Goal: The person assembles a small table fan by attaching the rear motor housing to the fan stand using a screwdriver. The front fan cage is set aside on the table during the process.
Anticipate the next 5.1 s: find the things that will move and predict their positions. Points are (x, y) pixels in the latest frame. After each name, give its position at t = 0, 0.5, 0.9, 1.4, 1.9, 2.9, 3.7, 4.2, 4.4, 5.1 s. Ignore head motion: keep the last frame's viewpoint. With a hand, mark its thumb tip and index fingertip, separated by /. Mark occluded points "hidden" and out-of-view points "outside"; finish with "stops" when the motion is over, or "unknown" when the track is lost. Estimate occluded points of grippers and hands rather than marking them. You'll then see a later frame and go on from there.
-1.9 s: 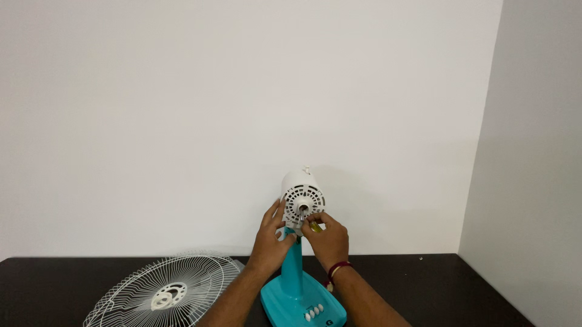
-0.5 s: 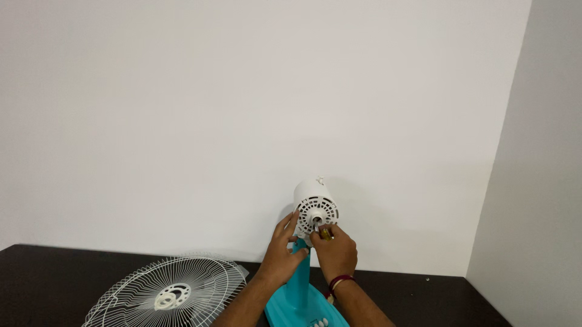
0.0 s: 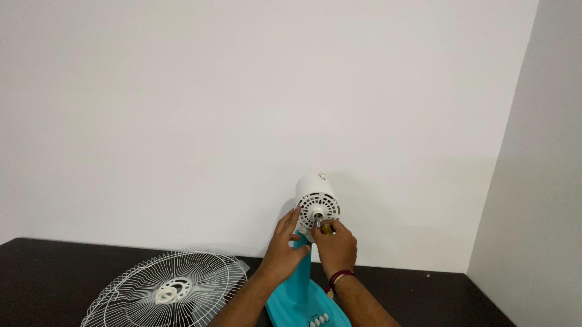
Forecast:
yellow-handled screwdriver: (326, 229) (327, 227) (325, 227) (326, 225) (327, 225) (341, 226) (342, 232) (335, 244) (334, 244) (331, 232)
left hand: (308, 249)/(299, 205) (308, 250)/(300, 206) (307, 249)/(299, 206) (307, 246)/(298, 205) (307, 248)/(299, 205) (310, 246)/(309, 232) (311, 225)/(308, 231) (311, 224)/(304, 227) (312, 223)/(307, 226) (316, 225)/(307, 225)
right hand: (312, 227)/(319, 228) (316, 223)/(321, 226) (315, 225)/(322, 225) (314, 221)/(320, 225) (315, 222)/(322, 226) (314, 225)/(339, 216) (327, 226)/(336, 223) (345, 223)/(340, 220) (341, 224)/(337, 223) (323, 229)/(323, 225)

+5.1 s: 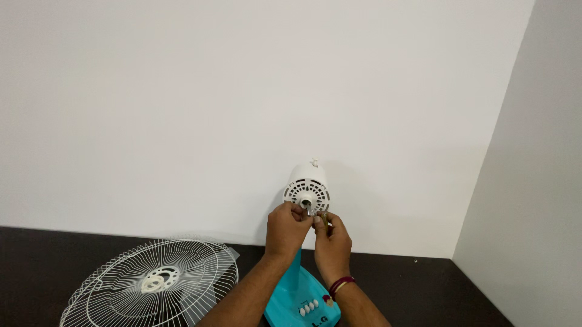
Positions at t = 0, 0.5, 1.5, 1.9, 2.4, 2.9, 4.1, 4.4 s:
yellow-handled screwdriver: (326, 222) (318, 224) (334, 223) (336, 214) (334, 207) (335, 200) (329, 201) (328, 200)
left hand: (310, 215)/(301, 214) (308, 219)/(306, 220) (298, 219)/(292, 192) (306, 224)/(297, 190) (311, 211)/(306, 193) (311, 216)/(307, 184) (310, 220)/(304, 186) (311, 224)/(305, 189)
right hand: (318, 218)/(317, 215) (308, 224)/(311, 217) (322, 214)/(321, 211) (322, 207)/(322, 205) (320, 199)/(320, 199) (320, 193)/(321, 192) (313, 195)/(314, 196) (314, 196)/(317, 197)

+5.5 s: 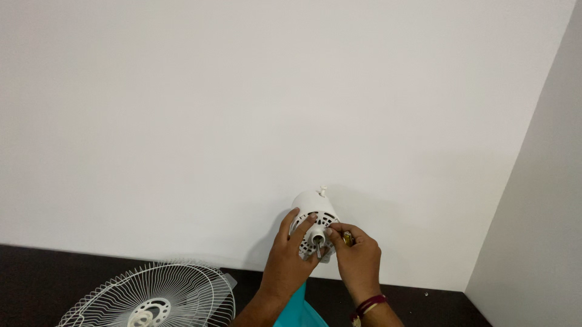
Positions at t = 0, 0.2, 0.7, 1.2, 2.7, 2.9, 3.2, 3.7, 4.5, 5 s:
yellow-handled screwdriver: (347, 238) (346, 236) (339, 237) (339, 234) (346, 235) (343, 236) (341, 239) (337, 237) (338, 233) (331, 244)
left hand: (322, 253)/(314, 215) (325, 252)/(315, 214) (326, 255)/(316, 219) (326, 258)/(319, 219) (324, 251)/(323, 243) (320, 249)/(319, 241) (324, 248)/(320, 243) (324, 249)/(321, 241) (325, 250)/(322, 246) (323, 253)/(322, 246)

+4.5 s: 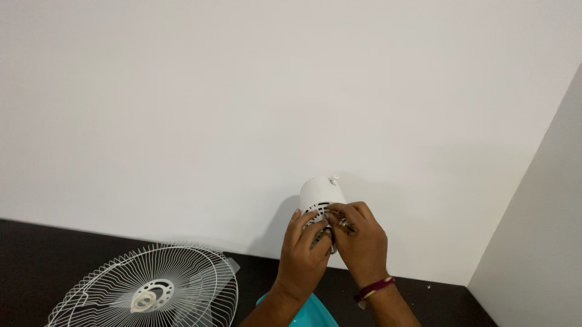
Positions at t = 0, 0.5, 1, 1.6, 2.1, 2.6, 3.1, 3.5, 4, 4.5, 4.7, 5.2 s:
yellow-handled screwdriver: (345, 223) (337, 234) (334, 237) (335, 233) (334, 222) (332, 227) (338, 225) (389, 229) (392, 233) (339, 226) (336, 226) (337, 218)
left hand: (330, 240)/(328, 236) (328, 242)/(328, 236) (325, 241)/(323, 230) (323, 244)/(322, 231) (324, 238)/(325, 229) (320, 235)/(322, 225) (320, 239)/(321, 228) (320, 240)/(321, 227) (322, 253)/(319, 225) (324, 257)/(316, 228) (323, 254)/(315, 225) (323, 252)/(315, 225)

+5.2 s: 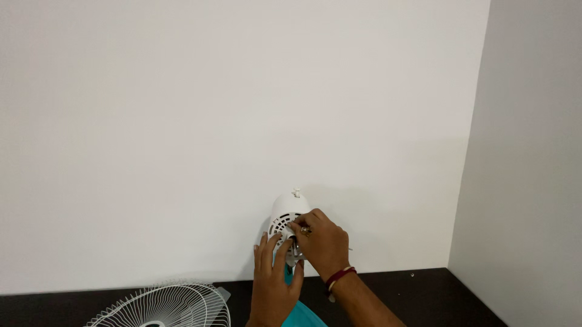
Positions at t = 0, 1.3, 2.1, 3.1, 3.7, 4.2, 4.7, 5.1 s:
yellow-handled screwdriver: (306, 230) (349, 254) (351, 257) (354, 248) (349, 231) (351, 230) (352, 244) (309, 235)
right hand: (291, 226)/(299, 228) (295, 230)/(303, 237) (293, 231)/(304, 235) (295, 228)/(304, 230) (302, 235)/(301, 227) (294, 229)/(305, 228) (290, 232)/(303, 233) (292, 234)/(302, 229)

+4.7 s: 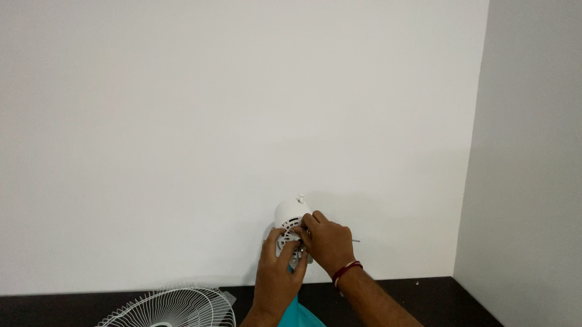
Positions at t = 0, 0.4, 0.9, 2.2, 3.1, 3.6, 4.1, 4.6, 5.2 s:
yellow-handled screwdriver: (355, 241) (313, 231) (313, 234) (310, 229) (313, 227) (313, 230) (312, 231) (313, 231) (309, 225)
left hand: (305, 256)/(297, 242) (302, 256)/(296, 244) (301, 255)/(295, 243) (302, 255)/(297, 245) (302, 254)/(297, 245) (299, 266)/(298, 214) (303, 264)/(292, 213) stops

